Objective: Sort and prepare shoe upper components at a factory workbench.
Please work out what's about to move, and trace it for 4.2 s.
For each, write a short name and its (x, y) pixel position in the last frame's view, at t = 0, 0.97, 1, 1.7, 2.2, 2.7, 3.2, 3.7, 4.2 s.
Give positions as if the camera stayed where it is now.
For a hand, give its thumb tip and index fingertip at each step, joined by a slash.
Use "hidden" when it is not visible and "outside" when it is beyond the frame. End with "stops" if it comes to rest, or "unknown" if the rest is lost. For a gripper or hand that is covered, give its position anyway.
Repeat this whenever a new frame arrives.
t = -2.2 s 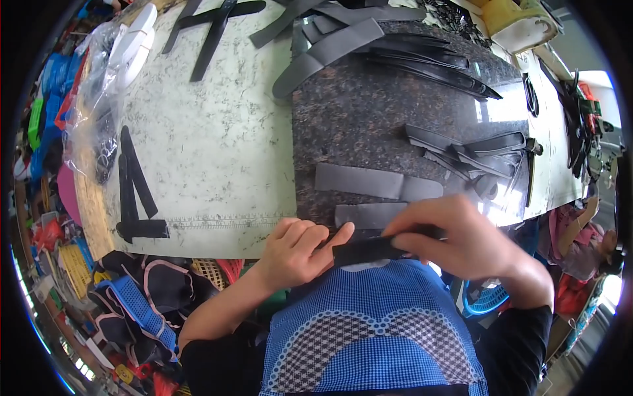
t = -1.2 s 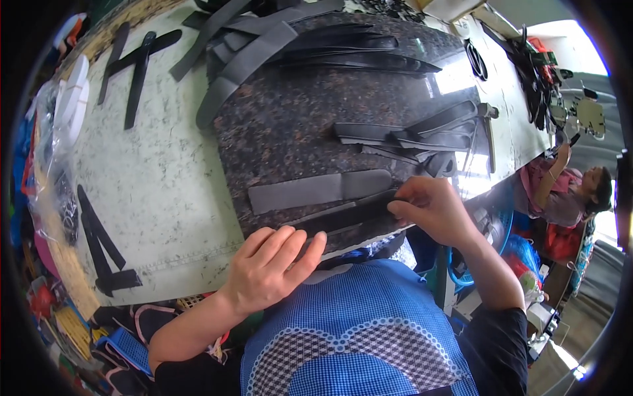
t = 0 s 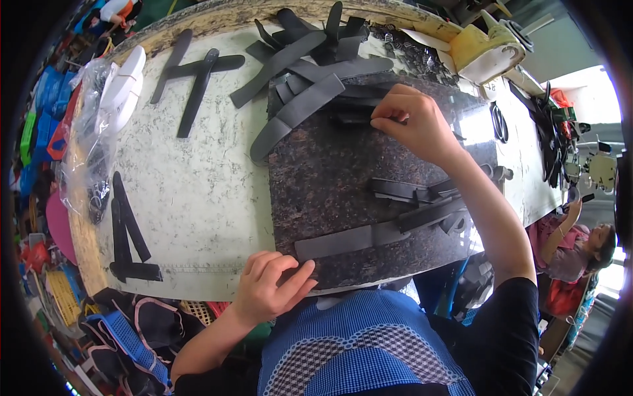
gray strip: (353, 240) (353, 240) (353, 240) (340, 245) (340, 247) (431, 216) hidden hidden hidden
black strip: (371, 119) (365, 244) (357, 249) (337, 252) (344, 254) (433, 212) (433, 212) (433, 212) hidden
gray strip: (297, 110) (297, 110) (297, 110) (297, 110) (297, 110) (300, 101) (306, 144) (359, 257) (342, 250)
black strip: hidden hidden hidden hidden hidden hidden (349, 100) (363, 124) (356, 258)
left hand: (310, 282)/(314, 266) (306, 278)/(310, 262) (306, 278)/(309, 263) (313, 291)/(303, 281) (320, 286)/(324, 261) (287, 131)/(275, 115) (308, 204)/(311, 178) (356, 289)/(360, 259) (315, 295)/(315, 279)
right hand: (376, 123)/(380, 112) (372, 236)/(371, 259) (364, 245)/(364, 259) (347, 253)/(365, 244) (379, 253)/(391, 250) (472, 194)/(491, 191) (351, 95)/(353, 84) (357, 130)/(350, 119) (354, 266)/(357, 261)

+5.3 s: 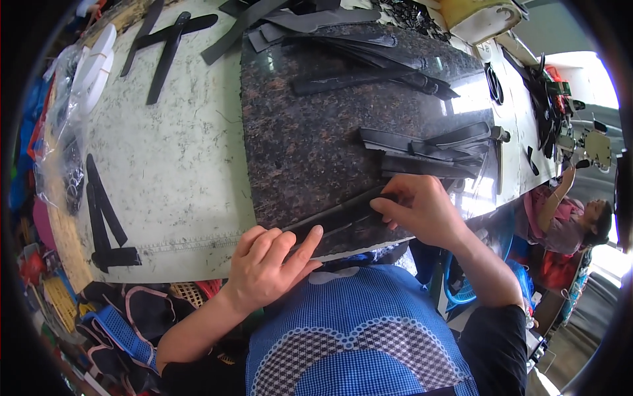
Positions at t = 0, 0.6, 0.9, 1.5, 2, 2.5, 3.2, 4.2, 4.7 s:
gray strip: (338, 208) (427, 172) hidden hidden hidden hidden hidden hidden hidden
black strip: (341, 216) (434, 161) (434, 161) (434, 161) (434, 161) hidden hidden hidden hidden
gray strip: (331, 18) (331, 18) (303, 20) (309, 128) (321, 149) (346, 217) (338, 216) (338, 213) (352, 214)
gray strip: hidden hidden hidden hidden (469, 15) (291, 142) (291, 135) stops
black strip: (351, 81) (351, 81) (351, 81) (351, 81) (351, 81) (351, 81) (429, 63) (343, 221) (353, 223)
left hand: (314, 260)/(318, 232) (271, 72)/(272, 52) (259, 35)/(258, 28) (263, 187)/(269, 178) (272, 195)/(279, 182) (300, 250)/(309, 237) (294, 261)/(297, 245) (312, 271)/(311, 243) (318, 232)/(307, 200)
right hand: (376, 204)/(382, 203) (480, 156)/(497, 157) (394, 56)/(402, 54) (355, 64)/(359, 47) outside/(492, 4) (324, 129)/(324, 114) (423, 81)/(405, 62) (388, 214)/(391, 217) (401, 218)/(414, 215)

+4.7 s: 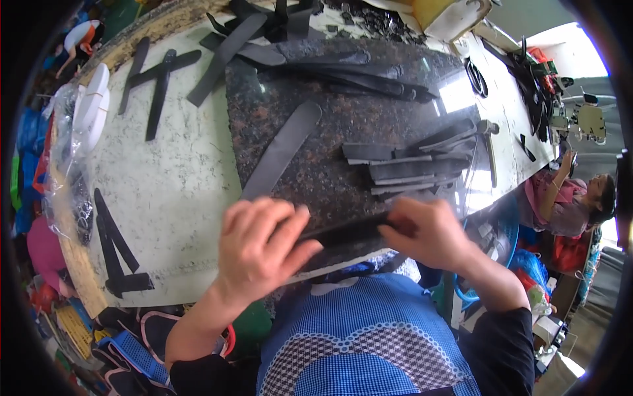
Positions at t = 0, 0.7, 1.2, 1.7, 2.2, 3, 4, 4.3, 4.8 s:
gray strip: (281, 150) (329, 221) (298, 233) (289, 237) (315, 219) (323, 218) (411, 165) hidden hidden
black strip: (346, 235) (408, 157) hidden hidden hidden hidden hidden hidden hidden
black strip: hidden (328, 63) (323, 246) (310, 238) (326, 225) (328, 224) (410, 157) hidden hidden
gray strip: (225, 55) (225, 55) (225, 55) (225, 55) (225, 55) (225, 55) (331, 206) (317, 214) (317, 214)
black strip: hidden hidden hidden hidden hidden hidden (330, 52) (314, 133) (279, 238)
left hand: (313, 247)/(300, 218) (303, 266)/(309, 254) (291, 276)/(288, 266) (283, 282)/(289, 269) (302, 275)/(295, 262) (300, 244)/(292, 233) (305, 254)/(313, 239) (282, 271)/(284, 258) (284, 268)/(289, 255)
right hand: (393, 225)/(406, 221) (321, 63)/(322, 56) (323, 247)/(327, 239) (307, 238)/(323, 236) (356, 201)/(367, 202) (357, 211)/(373, 203) (338, 48)/(343, 47) (337, 121)/(345, 122) (296, 232)/(305, 223)

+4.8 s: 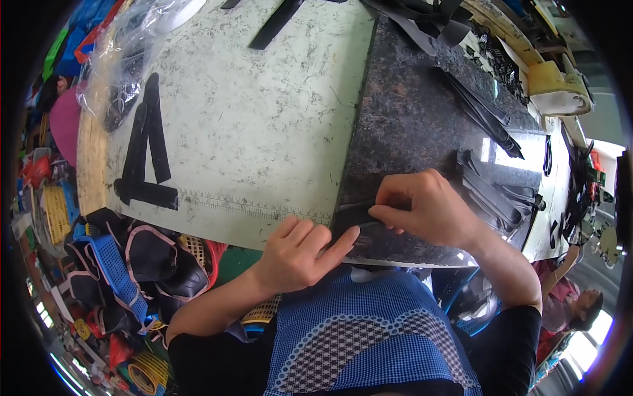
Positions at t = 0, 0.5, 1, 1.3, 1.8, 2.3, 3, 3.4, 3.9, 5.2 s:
gray strip: (364, 205) (389, 209) (396, 215) (486, 203) hidden hidden hidden hidden hidden hidden
black strip: (371, 215) (397, 219) (418, 222) (512, 191) (512, 191) hidden hidden hidden hidden hidden
gray strip: (408, 26) (408, 26) (408, 26) (408, 26) (369, 193) (373, 199) (373, 199) (373, 200) (373, 200) hidden
black strip: hidden hidden hidden hidden (473, 98) (506, 171) (370, 201) (386, 202) (413, 205) (517, 186)
left hand: (339, 243)/(354, 233) (337, 247)/(340, 242) (359, 231)/(372, 212) (400, 61)/(410, 49) (409, 219)/(420, 210) (372, 260)/(387, 240) (346, 244)/(354, 214) (351, 246)/(357, 223) (361, 240)/(372, 206) (402, 11)/outside
right hand: (376, 215)/(384, 210) (432, 227)/(434, 222) (441, 227)/(453, 223) (520, 209)/(536, 216) (468, 98)/(471, 90) (505, 169)/(502, 174) (374, 206)/(379, 208) (378, 208)/(400, 206) (434, 214)/(439, 220) (456, 34)/(456, 34)

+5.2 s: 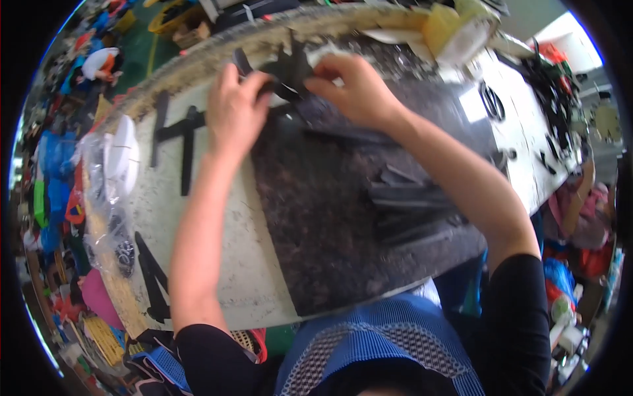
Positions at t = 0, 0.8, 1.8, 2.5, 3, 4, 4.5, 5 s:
gray strip: (295, 74) (350, 249) (353, 264) (318, 273) (328, 270) (359, 267) (422, 231) hidden
black strip: hidden hidden (341, 128) (332, 275) (344, 270) (362, 271) (426, 226) (426, 226)
gray strip: hidden (226, 80) (226, 80) (226, 80) (226, 80) (226, 80) (226, 80) (245, 105)
bunch of crossed dark strips: (287, 77) (267, 80) (267, 80) (267, 80) (267, 80) (267, 80) (263, 85) (267, 148)
left hand: (264, 95)/(266, 75) (272, 190)/(252, 151) (307, 292)/(318, 282) (316, 305)/(313, 292) (327, 310)/(320, 295) (330, 284)/(331, 263) (259, 122)/(258, 110) (242, 204)/(249, 190)
right hand: (309, 84)/(315, 80) (344, 252)/(342, 236) (341, 132)/(345, 123) (327, 283)/(333, 280) (340, 274)/(355, 263) (393, 262)/(407, 262) (441, 149)/(461, 142) (292, 125)/(292, 114)

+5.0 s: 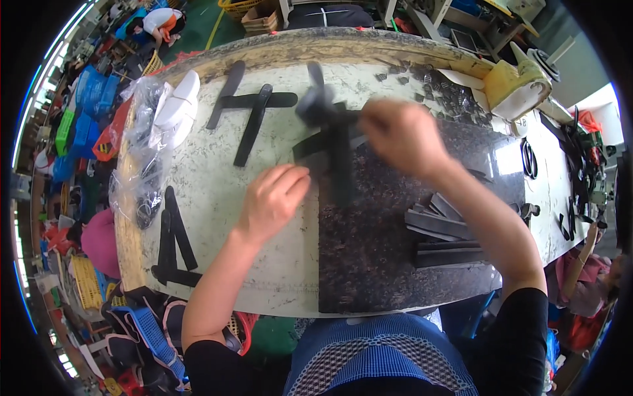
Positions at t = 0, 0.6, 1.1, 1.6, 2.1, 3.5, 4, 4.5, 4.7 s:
gray strip: (315, 99) (327, 102) (298, 109) (308, 104) (431, 90) (384, 290) (370, 282) (353, 278) (371, 280)
curled gray strip: hidden (334, 125) (303, 145) (308, 129) (302, 154) (260, 134) stops
curved black strip: (348, 119) (368, 177) (398, 164) stops
bunch of crossed dark strips: (334, 144) (334, 157) (318, 163) stops
left hand: (293, 189)/(306, 178) (321, 110)/(329, 118) (312, 124)/(316, 123) (310, 146)/(322, 114) (266, 181)/(271, 171) (368, 321)/(372, 302) (343, 312)/(346, 294) stops
right hand: (366, 129)/(368, 119) (376, 207)/(368, 187) (341, 153)/(329, 130) (358, 124)/(365, 107) (521, 89)/(499, 75) (418, 155)/(422, 149) (380, 298)/(385, 297) (354, 288)/(371, 280) (400, 295)/(411, 290)

